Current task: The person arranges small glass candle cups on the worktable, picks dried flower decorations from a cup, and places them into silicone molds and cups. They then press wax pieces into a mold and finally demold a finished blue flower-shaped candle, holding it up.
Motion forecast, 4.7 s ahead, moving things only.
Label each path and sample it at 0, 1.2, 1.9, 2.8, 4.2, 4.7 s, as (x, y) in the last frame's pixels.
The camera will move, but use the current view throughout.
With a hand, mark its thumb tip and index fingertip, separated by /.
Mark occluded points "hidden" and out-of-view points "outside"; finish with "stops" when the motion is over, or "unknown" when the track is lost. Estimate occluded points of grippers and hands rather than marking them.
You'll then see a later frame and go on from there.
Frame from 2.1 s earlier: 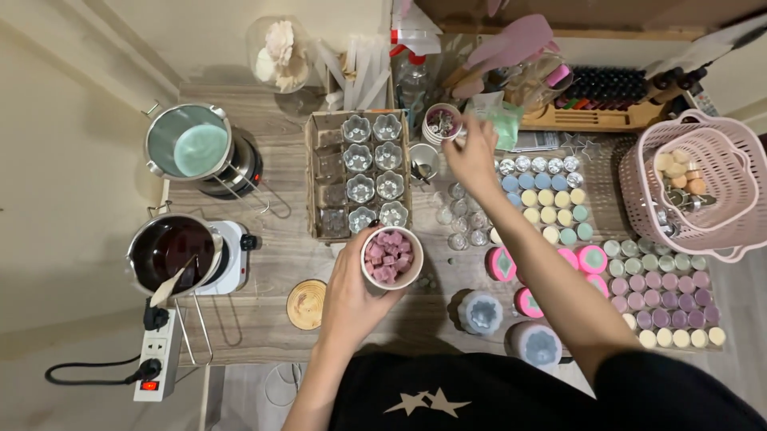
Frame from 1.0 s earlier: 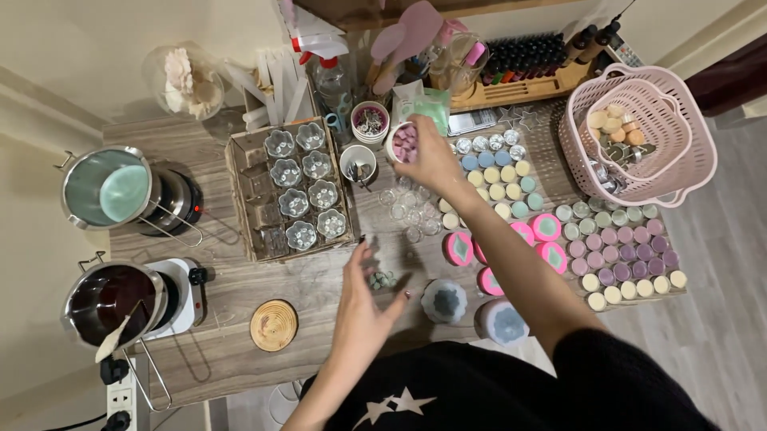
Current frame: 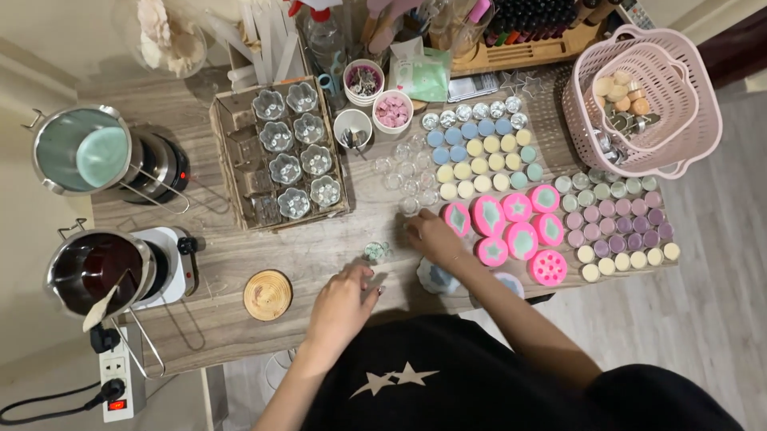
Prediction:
small clear cup of green wax pieces: (375, 251) (391, 256) (391, 244) (381, 249) (382, 252) (403, 252)
left hand: (371, 291)/(367, 274) (391, 273)/(380, 233) (390, 255)/(383, 232) (381, 276)/(357, 241) (389, 270)/(377, 242) (400, 261)/(396, 240)
right hand: (409, 235)/(407, 225) (397, 255)/(391, 240) (401, 246)/(394, 234) (454, 198)/(457, 190) (409, 248)/(404, 237) (438, 250)/(437, 238)

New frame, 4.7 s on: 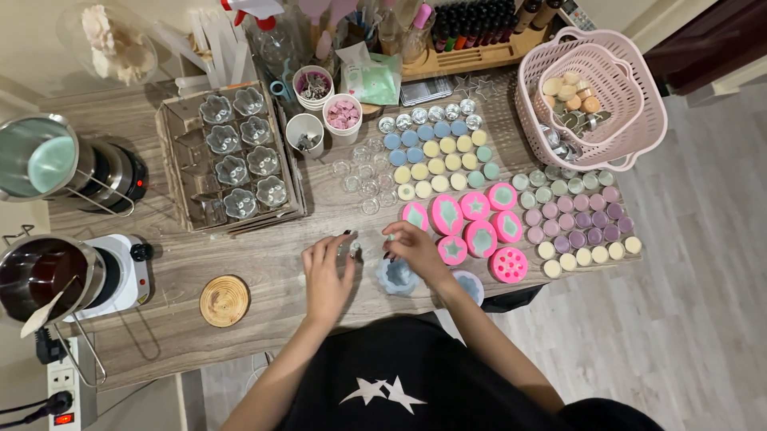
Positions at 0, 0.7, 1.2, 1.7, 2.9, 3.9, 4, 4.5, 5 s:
small clear cup of green wax pieces: (354, 249) (335, 249) (335, 252) (339, 249) (339, 249) (332, 250) (333, 248) (348, 241) (348, 241)
tiny green wax decoration: (391, 238) (433, 188) (425, 192) stops
left hand: (350, 258)/(345, 237) (340, 262)/(322, 241) (335, 268)/(317, 247) (329, 266)/(310, 245) (321, 273)/(305, 252) (328, 276)/(322, 247) (330, 277)/(321, 246) (353, 266)/(333, 239) (352, 269)/(330, 241)
right hand: (387, 246)/(386, 235) (438, 191)/(433, 182) (426, 196)/(426, 188) (405, 222)/(409, 207) (444, 187)/(446, 181) (337, 257)/(339, 245) (336, 255)/(341, 244) (374, 224)/(379, 215) (464, 180)/(468, 175)

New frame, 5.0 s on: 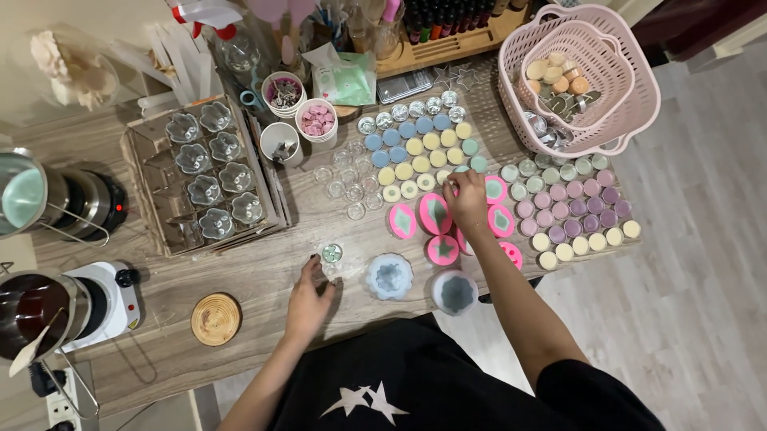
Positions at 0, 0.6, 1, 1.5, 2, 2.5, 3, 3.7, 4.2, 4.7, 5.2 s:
small clear cup of green wax pieces: (332, 254) (332, 254) (331, 258) (329, 258) (326, 257) (329, 254) (335, 247) (330, 251) (330, 247) (345, 238) (345, 234)
left hand: (335, 284)/(312, 256) (329, 285)/(307, 257) (330, 283)/(317, 252) (331, 279)/(323, 244) (333, 271)/(320, 248) (335, 266)/(321, 245) (340, 259)/(327, 237) (336, 264)/(321, 242) (336, 259)/(319, 238) (347, 252)/(337, 228) (349, 251)/(338, 227)
right hand: (445, 184)/(450, 178) (459, 189)/(467, 179) (350, 263)/(350, 250) (337, 267)/(340, 255) (337, 261)/(341, 252) (460, 204)/(458, 199) (457, 187)/(456, 180) (387, 186)/(386, 178) (389, 190)/(390, 177) (348, 251)/(354, 238) (342, 244)/(350, 240)

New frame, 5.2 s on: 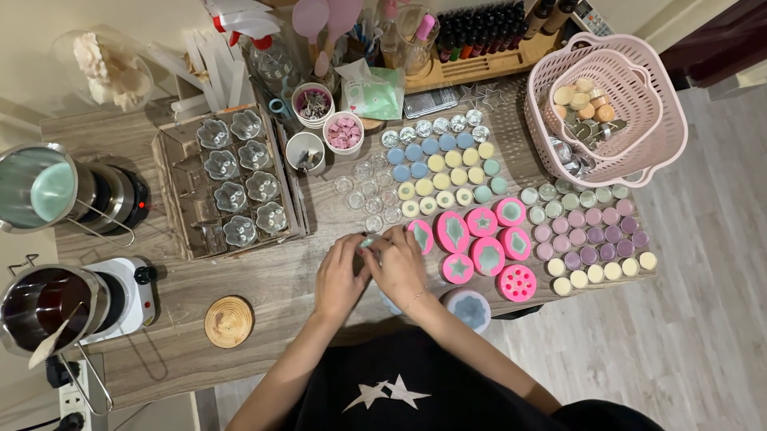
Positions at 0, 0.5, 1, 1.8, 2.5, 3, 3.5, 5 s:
small clear cup of green wax pieces: (366, 244) (352, 242) (349, 237) (355, 240) (354, 244) (358, 241) (351, 252) (349, 255)
left hand: (369, 263)/(360, 237) (354, 259)/(346, 231) (352, 253)/(341, 226) (360, 254)/(347, 232) (359, 257)/(347, 235) (364, 252)/(349, 231) (357, 261)/(341, 240) (356, 264)/(343, 242)
right hand: (363, 256)/(370, 251) (356, 258)/(356, 243) (353, 250)/(355, 238) (358, 242)/(352, 244) (361, 246)/(355, 250) (394, 231)/(393, 227) (425, 192)/(430, 187) (426, 192)/(428, 188)

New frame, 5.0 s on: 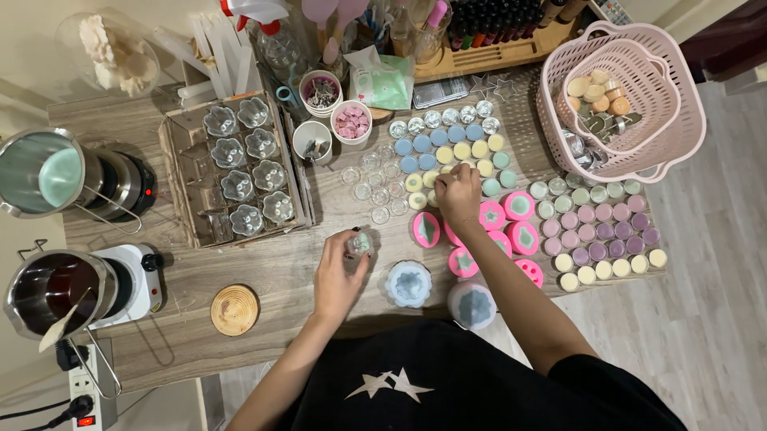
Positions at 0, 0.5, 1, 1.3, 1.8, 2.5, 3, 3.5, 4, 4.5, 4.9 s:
small clear cup of green wax pieces: (358, 245) (358, 245) (358, 246) (357, 246) (356, 247) (357, 246) (360, 245) (357, 246) (363, 251) (377, 254) (378, 241)
left hand: (365, 255)/(352, 232) (366, 255)/(351, 232) (365, 255)/(351, 233) (365, 256)/(350, 233) (363, 258)/(349, 236) (364, 257)/(350, 234) (368, 256)/(354, 232) (365, 257)/(350, 233) (372, 263)/(360, 237) (383, 267)/(378, 243) (384, 256)/(375, 232)
right hand: (437, 183)/(439, 179) (432, 187)/(432, 179) (431, 189)/(432, 179) (437, 184)/(442, 175) (434, 186)/(439, 177) (432, 187)/(434, 178) (436, 189)/(439, 182) (438, 190)/(440, 183) (378, 257)/(369, 244) (385, 263)/(384, 253) (384, 257)/(383, 245)

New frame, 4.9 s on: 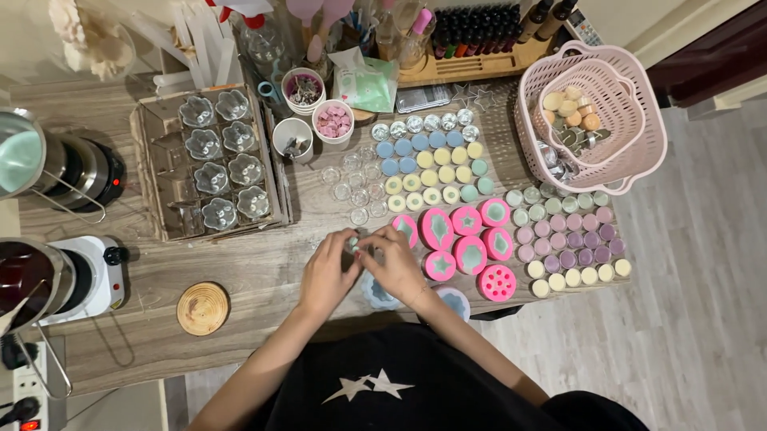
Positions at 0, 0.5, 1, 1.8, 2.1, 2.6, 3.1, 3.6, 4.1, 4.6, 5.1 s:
small clear cup of green wax pieces: (354, 243) (354, 239) (355, 240) (357, 240) (357, 241) (357, 241) (357, 240) (353, 241) (339, 230) stops
left hand: (359, 258)/(352, 233) (359, 256)/(352, 227) (363, 251)/(349, 226) (364, 253)/(352, 227) (364, 255)/(350, 228) (364, 255)/(351, 229) (363, 256)/(352, 229) (360, 256)/(347, 228) (349, 244)/(334, 218) (349, 240)/(333, 215) (349, 247)/(333, 221)
right hand: (359, 259)/(359, 247) (357, 254)/(360, 239) (436, 199)/(438, 193) (441, 183)/(444, 173) (428, 179)/(432, 171) (431, 183)/(437, 169) (435, 192)/(434, 184) (430, 183)/(435, 175) (431, 178)/(437, 173) (435, 180)/(439, 173) (429, 182)/(431, 174)

